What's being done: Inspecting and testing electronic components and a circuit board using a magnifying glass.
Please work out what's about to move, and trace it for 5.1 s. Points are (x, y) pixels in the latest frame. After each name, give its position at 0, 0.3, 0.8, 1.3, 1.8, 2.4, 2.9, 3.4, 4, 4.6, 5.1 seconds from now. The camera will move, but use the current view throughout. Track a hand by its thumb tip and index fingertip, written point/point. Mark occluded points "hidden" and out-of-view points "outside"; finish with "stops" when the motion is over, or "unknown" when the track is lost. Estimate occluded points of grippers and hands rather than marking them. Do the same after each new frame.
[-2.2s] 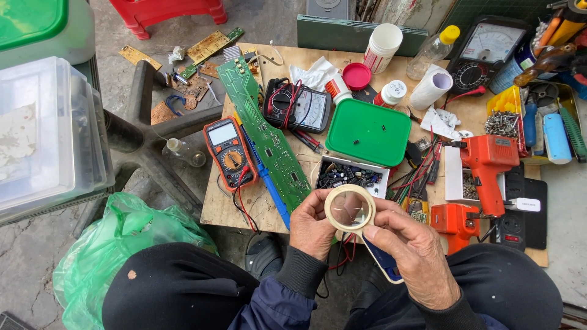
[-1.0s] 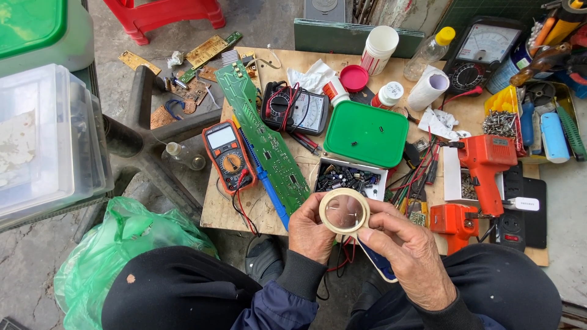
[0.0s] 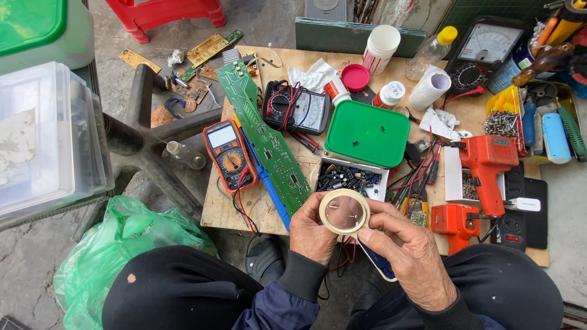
magnifying glass with blue handle: (355, 231) (355, 231) (356, 232) (356, 231) (351, 226) (377, 183) (366, 194) stops
small black capacitor: (344, 210) (344, 210) (345, 211) (345, 210) (342, 205) (326, 185) (335, 186) (361, 207) (365, 213) stops
left hand: (352, 209)/(342, 201) (351, 208)/(343, 200) (350, 208)/(344, 198) (348, 208)/(344, 199) (343, 203)/(338, 195) (321, 190)/(324, 182) (329, 192)/(331, 182) (354, 212)/(358, 198) (359, 216)/(364, 203) stops
right hand: (361, 233)/(355, 238) (360, 234)/(355, 239) (361, 233)/(355, 238) (361, 233)/(356, 239) (361, 223)/(359, 233) (387, 183)/(379, 181) (375, 178)/(375, 176) (369, 217)/(367, 207) (372, 222)/(372, 213) stops

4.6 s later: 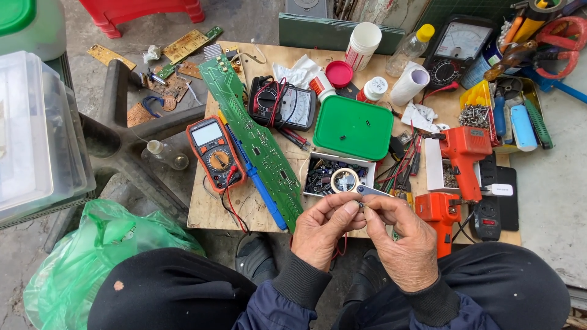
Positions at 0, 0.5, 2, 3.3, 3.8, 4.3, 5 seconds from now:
small black capacitor: (361, 204) (360, 204) (342, 199) (253, 46) hidden hidden (344, 66)
left hand: (354, 207)/(358, 196) (353, 206)/(355, 195) (333, 200)/(334, 192) (248, 39)/(248, 36) (433, 75)/(420, 77) (397, 74)/(382, 78) (342, 76)/(343, 77)

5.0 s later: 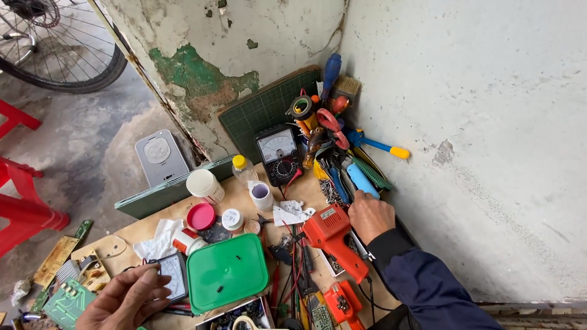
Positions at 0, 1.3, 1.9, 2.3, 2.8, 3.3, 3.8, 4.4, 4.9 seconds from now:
small black capacitor: (151, 263) hidden outside outside outside outside outside outside outside
left hand: (151, 276)/(159, 270) outside outside outside outside outside outside outside outside
right hand: (358, 205)/(361, 201) outside/(242, 328) outside outside outside outside outside outside outside

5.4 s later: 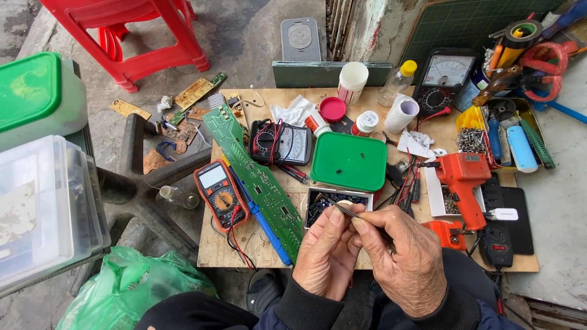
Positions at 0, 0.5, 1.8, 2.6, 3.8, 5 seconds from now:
dark metal tweezers: (359, 218) (377, 209) (357, 220) (361, 221) (363, 200) (350, 214)
left hand: (338, 213)/(351, 212) (342, 217)/(347, 206) (337, 219)/(345, 210) (339, 221)/(347, 215) (334, 215)/(334, 207) (336, 216)/(338, 207)
right hand: (360, 224)/(362, 219) (378, 217)/(380, 214) (361, 227)/(360, 218) (365, 229)/(365, 223) (364, 214)/(364, 206) (356, 221)/(356, 222)

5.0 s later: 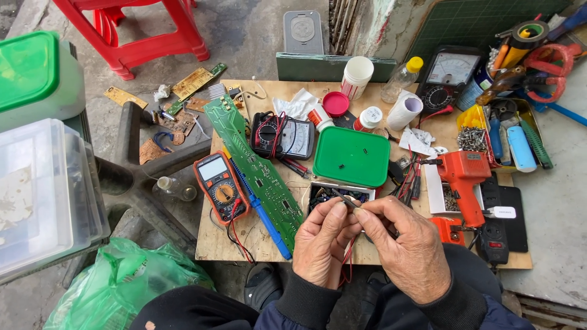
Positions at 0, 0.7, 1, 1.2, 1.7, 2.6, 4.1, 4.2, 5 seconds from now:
small black capacitor: (348, 204) (345, 201) (344, 204) (340, 201) (341, 202) (345, 239) (348, 248) (350, 250) (357, 257)
dark metal tweezers: (357, 207) (371, 189) (364, 191) (364, 195) (415, 204) (371, 233) (377, 244) (380, 246) (390, 260)
left hand: (341, 209)/(343, 201) (340, 208)/(345, 201) (341, 207)/(345, 203) (335, 207)/(337, 204) (336, 210)/(339, 201) (342, 245)/(343, 234) (344, 253)/(348, 240) (345, 255)/(350, 241) (351, 260)/(358, 251)
right hand: (363, 215)/(362, 215) (377, 199)/(368, 185) (373, 202)/(361, 189) (372, 205)/(361, 193) (402, 212)/(396, 204) (353, 242)/(352, 241) (360, 252)/(356, 247) (364, 254)/(359, 247) (370, 260)/(366, 253)

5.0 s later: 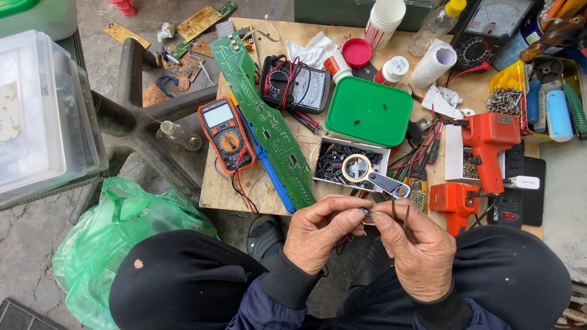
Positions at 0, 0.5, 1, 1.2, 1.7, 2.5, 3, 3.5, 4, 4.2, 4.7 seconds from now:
small black capacitor: (365, 212) (370, 220) (371, 221) (370, 222) (371, 223) (371, 224) (370, 224) (370, 219) (365, 207) stops
dark metal tweezers: (400, 217) (405, 229) (404, 229) (404, 230) (403, 229) (403, 229) (404, 229) (409, 222) (400, 219) (400, 218) (400, 224)
left hand: (358, 214)/(367, 205) (363, 223)/(370, 214) (363, 224)/(371, 216) (363, 224)/(371, 217) (363, 224)/(371, 217) (363, 225)/(372, 219) (362, 226)/(373, 219) (363, 222)/(370, 212) (360, 211)/(362, 199) stops
right hand: (379, 215)/(375, 209) (383, 222)/(381, 223) (383, 224)/(382, 226) (384, 224)/(382, 226) (385, 223)/(380, 227) (386, 224)/(380, 229) (385, 226)/(380, 229) (386, 221)/(378, 220) (371, 214)/(376, 205) (371, 214)/(375, 203) (375, 216)/(379, 210)

